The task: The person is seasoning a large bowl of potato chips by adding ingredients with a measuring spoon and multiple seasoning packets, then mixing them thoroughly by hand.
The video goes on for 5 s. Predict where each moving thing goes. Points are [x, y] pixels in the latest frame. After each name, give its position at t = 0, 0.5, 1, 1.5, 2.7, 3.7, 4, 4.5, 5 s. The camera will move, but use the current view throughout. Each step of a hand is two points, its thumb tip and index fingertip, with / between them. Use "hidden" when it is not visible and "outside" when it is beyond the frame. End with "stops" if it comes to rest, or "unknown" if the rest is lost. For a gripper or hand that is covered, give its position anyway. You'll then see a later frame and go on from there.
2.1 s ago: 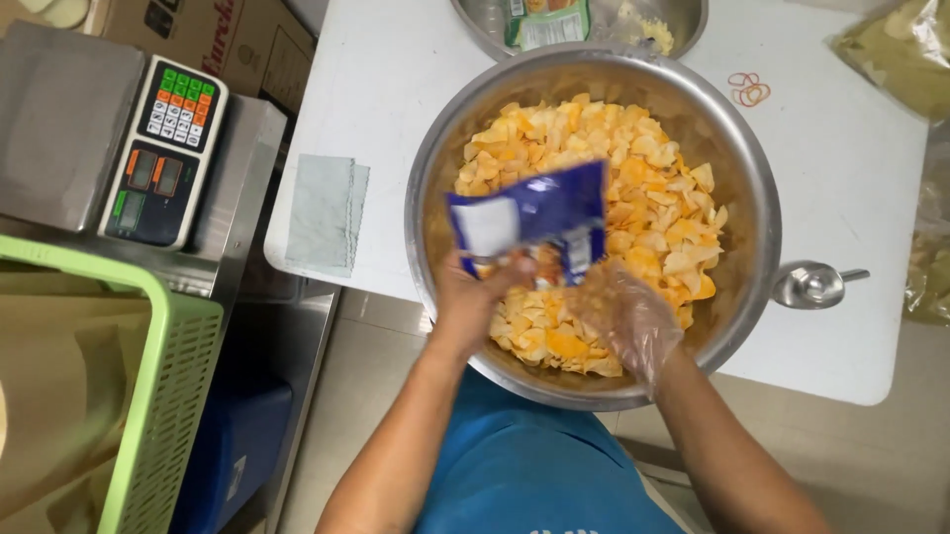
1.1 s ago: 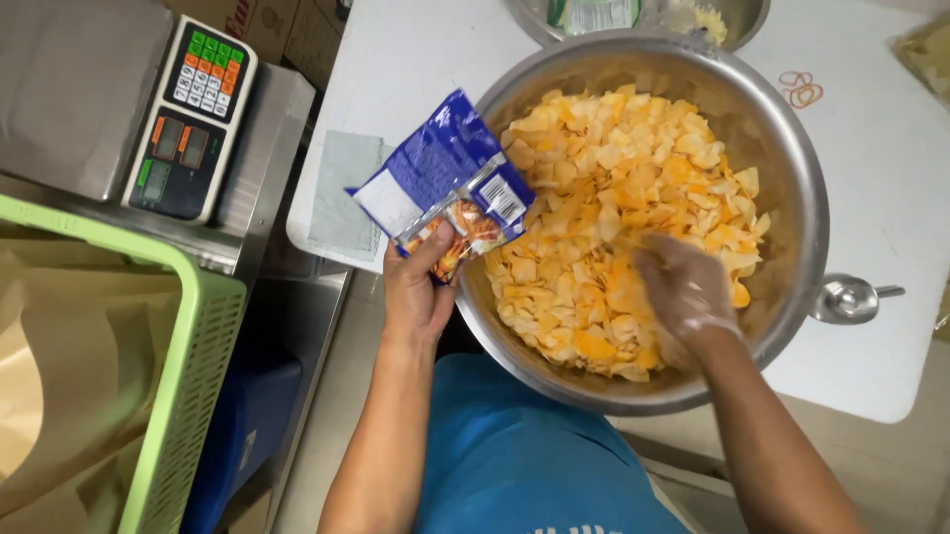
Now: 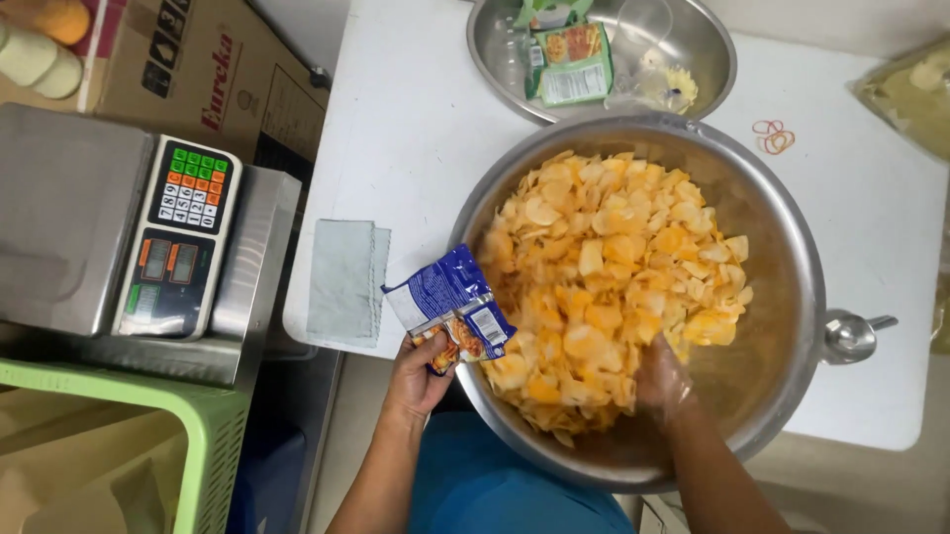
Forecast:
blue seasoning packet: [450, 307] [440, 307] [442, 303] [435, 307] [450, 318] [488, 300] [449, 301] [463, 288] [449, 291]
pile of potato chips: [606, 285] [603, 279] [606, 257] [616, 257] [613, 281] stops
left hand: [450, 334]/[440, 306] [445, 334]/[436, 308] [440, 331]/[434, 306] [437, 334]/[431, 309] [457, 343]/[447, 315] [506, 332]/[474, 310] [463, 338]/[433, 316] [473, 323]/[444, 300] [460, 329]/[434, 300]
right hand: [652, 345]/[638, 367] [633, 358]/[617, 371] [654, 293]/[608, 300] [513, 254]/[521, 235] [581, 425]/[580, 381] [577, 294]/[564, 274] [589, 219]/[578, 205] [589, 319]/[576, 305] [701, 292]/[696, 290]

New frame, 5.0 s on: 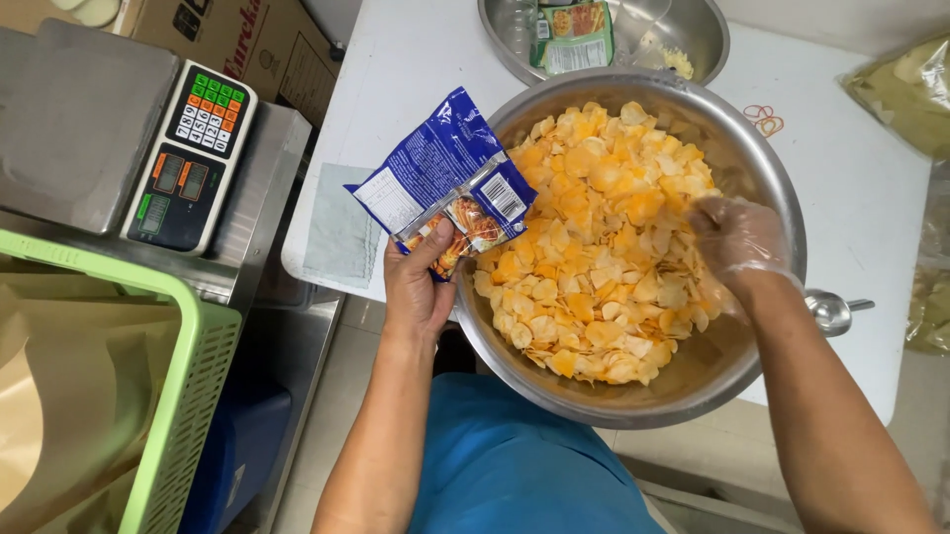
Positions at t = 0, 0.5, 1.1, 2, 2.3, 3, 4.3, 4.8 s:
blue seasoning packet: [444, 185] [463, 180] [443, 189] [419, 204] [428, 217] [556, 231] [544, 224] [524, 189]
pile of potato chips: [601, 242] [601, 242] [597, 244] [588, 247] [582, 258] [603, 256] stops
left hand: [451, 221]/[429, 197] [468, 218]/[448, 189] [453, 213]/[435, 190] [418, 231]/[417, 205] [429, 239]/[427, 218] [561, 264]/[532, 227] [559, 254]/[524, 223] [542, 220]/[510, 196]
right hand: [685, 233]/[680, 233] [732, 289]/[714, 292] [667, 246]/[682, 236] [646, 225]/[622, 213] [660, 232]/[667, 251] [596, 259]/[585, 248] [611, 248]/[599, 242] [697, 253]/[693, 248]

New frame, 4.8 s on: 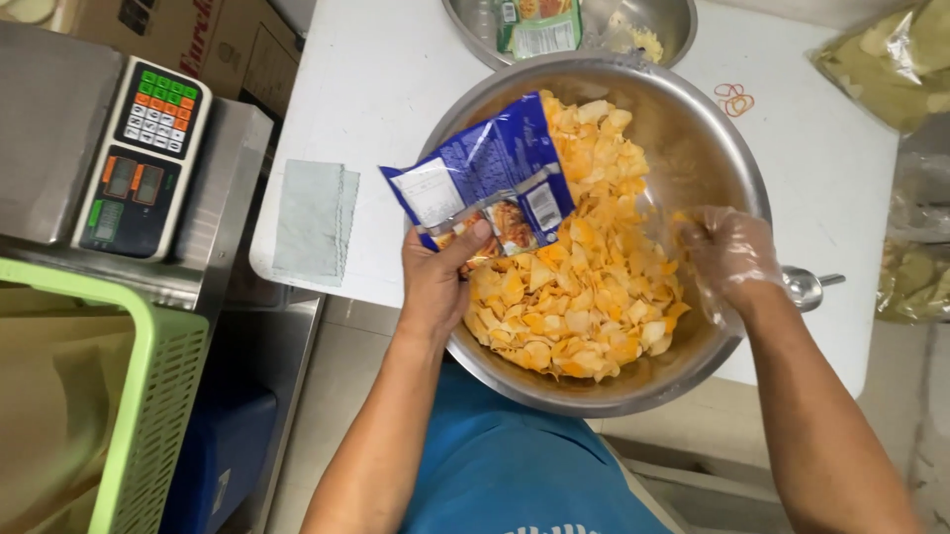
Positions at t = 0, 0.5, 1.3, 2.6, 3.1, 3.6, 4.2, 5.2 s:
blue seasoning packet: [482, 181] [469, 170] [377, 196] [379, 179] [349, 187] [385, 183] [325, 199] [372, 204]
pile of potato chips: [573, 245] [573, 245] [557, 243] [562, 235] [565, 241] [585, 245] [576, 235] [604, 252]
left hand: [502, 213]/[469, 189] [487, 202]/[460, 180] [394, 220]/[371, 199] [385, 209]/[370, 177] [358, 215]/[336, 183] [393, 212]/[377, 182] [335, 230]/[315, 199] [377, 235]/[359, 207]
right hand: [668, 237]/[664, 232] [674, 294]/[672, 291] [623, 233]/[634, 248] [579, 153]/[582, 139] [555, 163]/[574, 145] [621, 225]/[616, 211] [491, 211]/[496, 206] [526, 231]/[537, 188]

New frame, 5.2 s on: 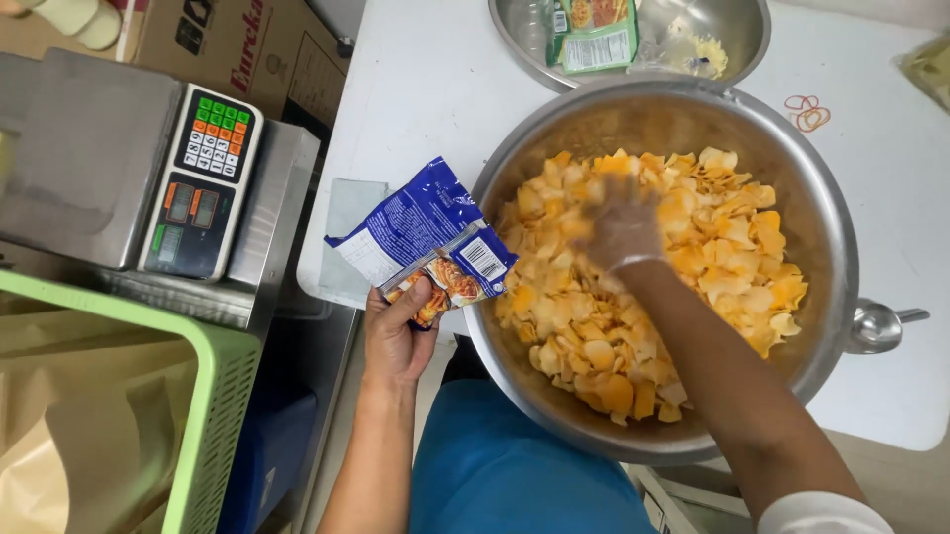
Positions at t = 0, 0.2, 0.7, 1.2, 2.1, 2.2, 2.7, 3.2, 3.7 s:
blue seasoning packet: [423, 243] [419, 257] [396, 297] [425, 253] [530, 225] [519, 226] [466, 228] [444, 229] [490, 236]
left hand: [427, 275]/[410, 246] [425, 291]/[407, 262] [405, 324]/[381, 295] [430, 286]/[413, 254] [550, 264]/[514, 232] [540, 259]/[503, 231] [485, 255]/[454, 239] [462, 258]/[434, 239] [494, 279]/[487, 241]
right hand: [570, 255]/[583, 210] [592, 251]/[592, 232] [519, 288]/[517, 273] [659, 258]/[663, 212] [616, 262]/[606, 247] [619, 251]/[606, 248] [649, 215]/[643, 202] [599, 298]/[589, 288] [677, 336]/[688, 312]

